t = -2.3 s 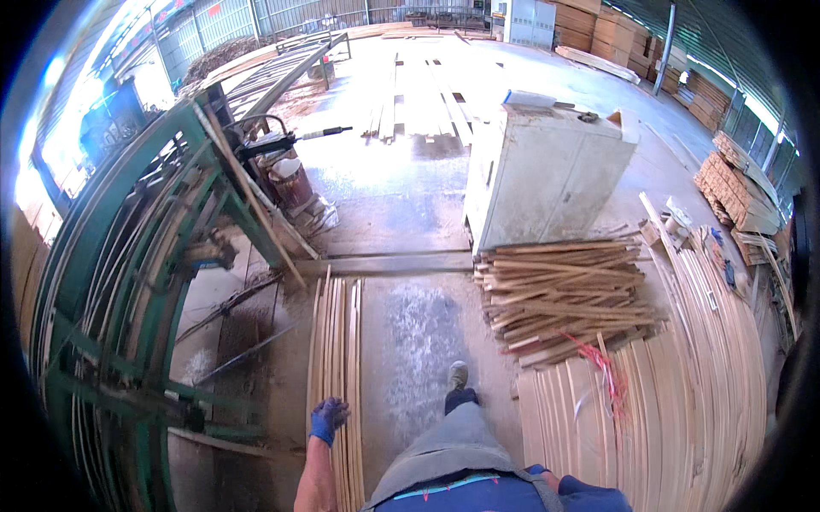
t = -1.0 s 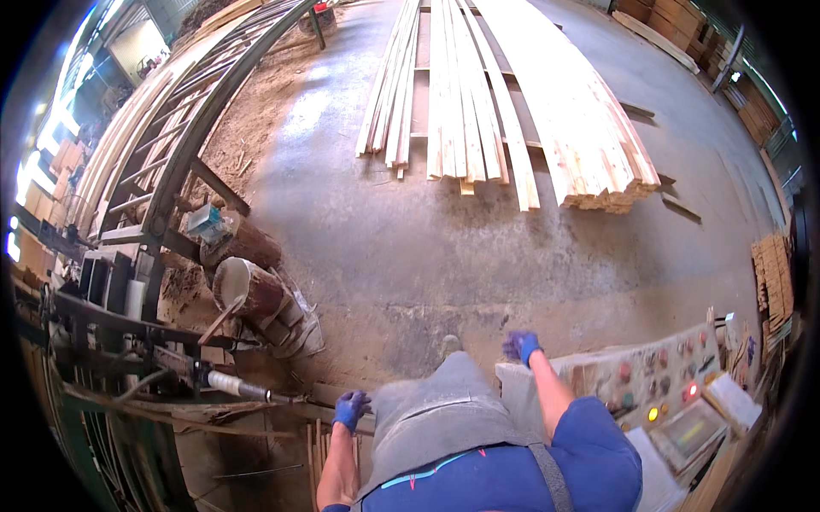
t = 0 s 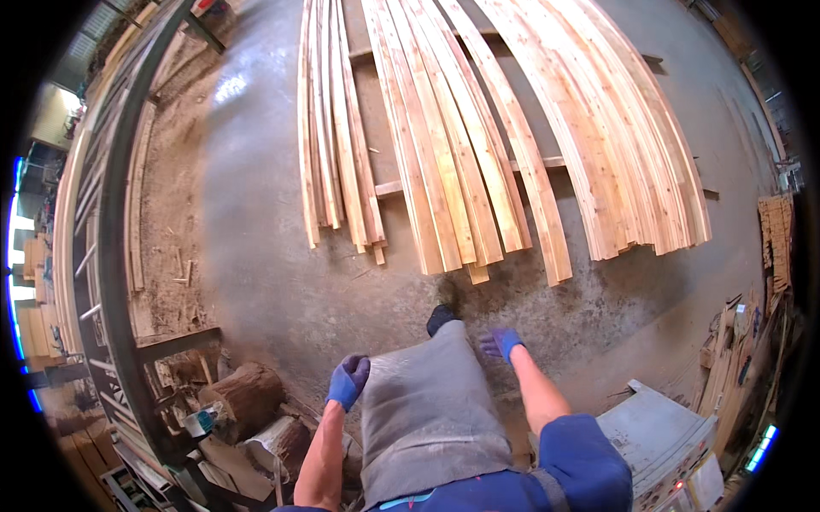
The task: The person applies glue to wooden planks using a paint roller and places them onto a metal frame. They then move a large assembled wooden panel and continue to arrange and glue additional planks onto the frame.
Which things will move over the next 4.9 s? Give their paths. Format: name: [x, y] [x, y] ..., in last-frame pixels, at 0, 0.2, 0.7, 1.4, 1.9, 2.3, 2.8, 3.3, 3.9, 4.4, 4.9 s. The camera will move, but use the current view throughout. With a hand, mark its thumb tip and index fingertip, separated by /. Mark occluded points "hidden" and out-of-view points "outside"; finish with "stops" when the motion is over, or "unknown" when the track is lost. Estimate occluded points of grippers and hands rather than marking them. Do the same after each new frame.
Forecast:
long pale wooden plank: [429, 141] [429, 141] [408, 160] [387, 141] [382, 104] [324, 64] [179, 179] [129, 155] [121, 91] [126, 80] [126, 62]
long pale wooden plank: [407, 141] [407, 141] [407, 141] [380, 139] [370, 99] [293, 57] [133, 194] [89, 169] [90, 100] [94, 86] [94, 67]
left hand: [364, 360]/[364, 357] [368, 341]/[360, 334] [361, 303]/[357, 296] [356, 302]/[354, 295] [368, 308]/[360, 304] [408, 230]/[409, 241] [249, 363]/[246, 366] [153, 369]/[168, 366] [123, 215]/[131, 230] [110, 302]/[111, 302] [96, 267]/[96, 268]
right hand: [491, 327]/[485, 332] [475, 291]/[471, 299] [465, 272]/[458, 280] [419, 275]/[448, 257] [436, 272]/[464, 253] [398, 288]/[430, 266] [262, 228]/[262, 248] [185, 217]/[195, 225] [177, 166]/[177, 179] [186, 97]/[179, 116] [174, 93]/[167, 113]

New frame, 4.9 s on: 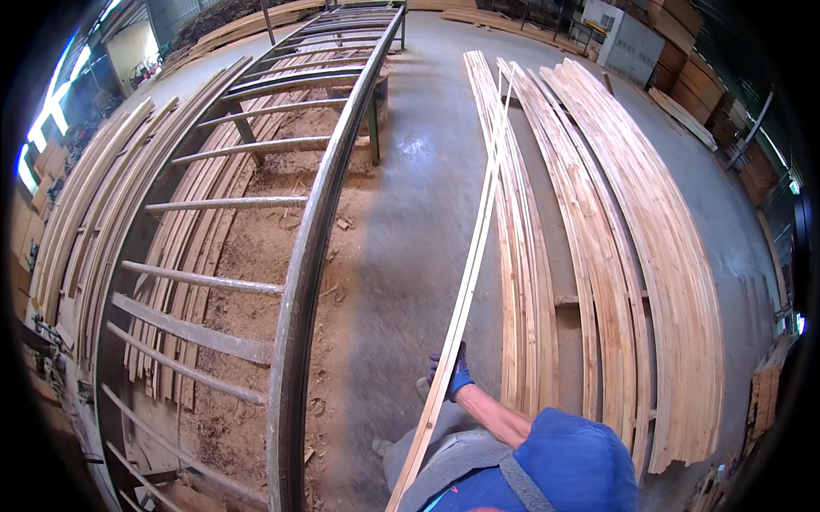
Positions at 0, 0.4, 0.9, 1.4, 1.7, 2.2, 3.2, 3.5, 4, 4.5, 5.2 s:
long pale wooden plank: [469, 269] [364, 248] [213, 254] [231, 400] [222, 417] [194, 258] [194, 258] [194, 258] [194, 258] [216, 384] [215, 386]
long pale wooden plank: [475, 271] [395, 245] [274, 237] [262, 382] [260, 400] [284, 409] [329, 236] [332, 240] [330, 220] [305, 372] [305, 372]
left hand: outside outside outside [234, 502]/[214, 493] [236, 490]/[213, 492] [252, 491]/[232, 497] [279, 484]/[270, 489] [288, 482]/[275, 481] [296, 478]/[286, 478] [225, 464]/[201, 459] [219, 467]/[202, 460]
right hand: [464, 340]/[432, 357] [389, 288]/[353, 309] [272, 260]/[247, 285] [249, 282]/[247, 276] [248, 322]/[222, 318] [260, 315]/[244, 312] [288, 331]/[282, 317] [293, 325]/[289, 315] [260, 329]/[252, 317] [224, 327]/[216, 325] [236, 322]/[203, 312]

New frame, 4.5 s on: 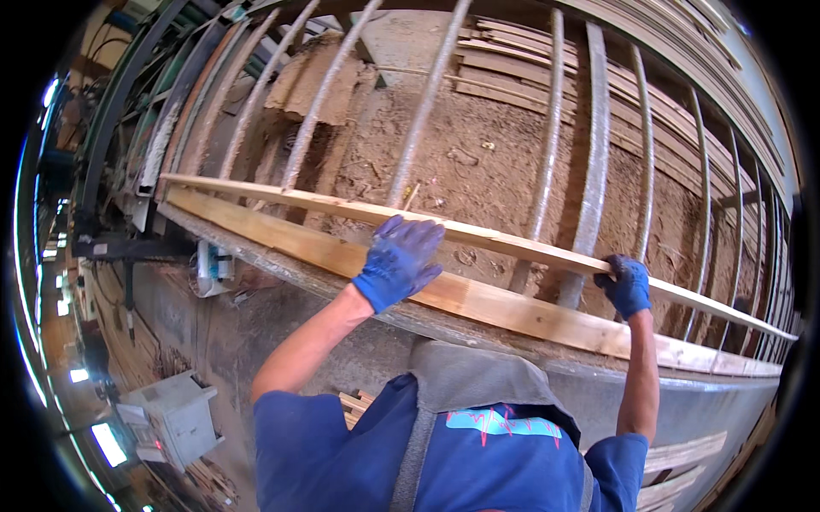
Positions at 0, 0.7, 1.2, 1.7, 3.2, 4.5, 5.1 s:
long pale wooden plank: [538, 252] [528, 227] [593, 232] [606, 204] [680, 238] [654, 133] [654, 133]
long pale wooden plank: [525, 315] [525, 315] [525, 315] [525, 315] [525, 315] [664, 341] [661, 346]
left hand: [435, 266]/[438, 228] [417, 214]/[422, 188] [436, 178]/[441, 173] [368, 235]/[367, 201] [357, 190]/[354, 170] [470, 236]/[474, 207] [425, 334]/[423, 320]
right hand: [600, 276]/[604, 263] [599, 276]/[616, 234] [617, 254]/[624, 256] [550, 213]/[562, 209] [592, 229]/[602, 218] [578, 337]/[593, 320] [602, 365]/[609, 358]

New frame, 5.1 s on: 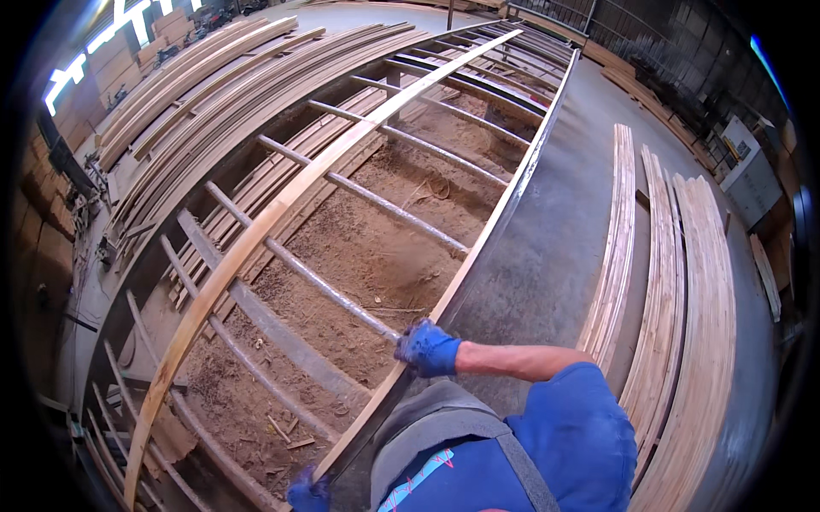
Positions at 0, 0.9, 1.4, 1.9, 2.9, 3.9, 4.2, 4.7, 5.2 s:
long pale wooden plank: [471, 262] [385, 390] [366, 410] [342, 430] hidden hidden hidden hidden hidden
bundle of narrow wooden strips: [612, 250] [612, 250] [612, 250] [612, 250] [612, 250] [522, 438] [525, 435] [551, 480] [559, 469]
left hand: [324, 482]/[314, 477] [342, 463]/[325, 452] [329, 467]/[322, 458] [338, 473]/[309, 464] outside outside outside outside outside
right hand: [415, 363]/[412, 353] [426, 352]/[408, 336] [427, 344]/[407, 337] [402, 375]/[378, 365] outside outside outside outside outside

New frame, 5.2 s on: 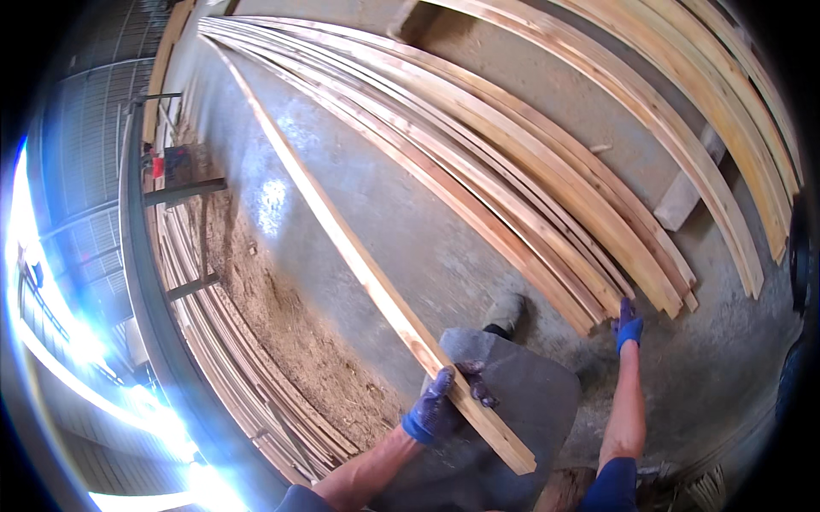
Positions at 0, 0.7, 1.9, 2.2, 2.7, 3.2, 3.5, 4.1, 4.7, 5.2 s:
bundle of narrow wooden strips: [327, 218] [346, 182] [121, 363] [148, 274] [140, 217] [135, 214] [153, 195] [134, 191] [116, 209] [103, 279]
left hand: [444, 368]/[480, 368] [448, 359]/[479, 360] outside outside [145, 310]/[169, 301] [163, 324]/[184, 322] [147, 304]/[169, 305] [176, 385]/[179, 385] [255, 453]/[239, 445] [210, 482]/[209, 478]
right hand: [627, 297]/[623, 302] [631, 362]/[617, 364] [219, 382]/[248, 370] [187, 338]/[213, 331] [168, 364]/[186, 359] [163, 219]/[183, 224] [157, 235]/[174, 230] [141, 171]/[155, 181] [126, 225]/[138, 231] [106, 295]/[117, 301]

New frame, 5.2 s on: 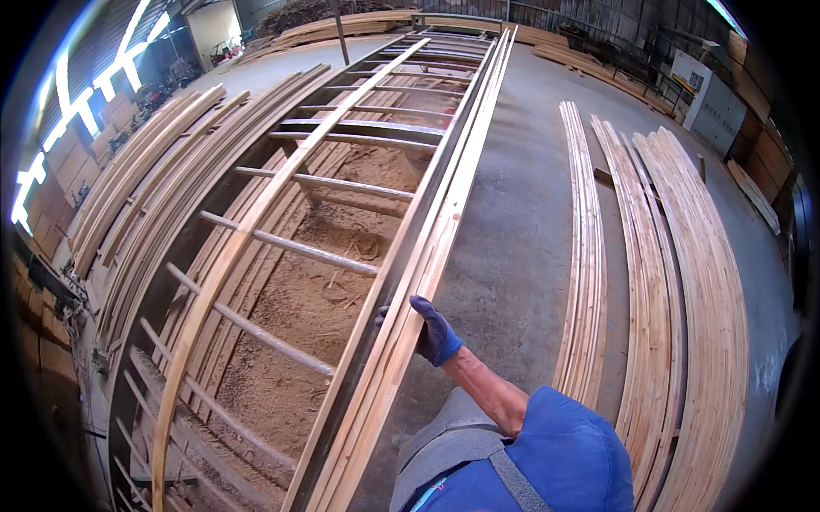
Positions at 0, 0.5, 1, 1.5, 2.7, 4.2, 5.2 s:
bundle of narrow wooden strips: [429, 256] [353, 263] [306, 289] [300, 318] [298, 242] [236, 454] outside
left hand: outside outside outside outside [216, 396]/[222, 413] [248, 457]/[222, 452] unknown
right hand: [417, 298]/[393, 303] [319, 343]/[304, 347] [270, 360]/[260, 366] [282, 362]/[295, 370] [280, 282]/[274, 282] [284, 369]/[257, 359] outside

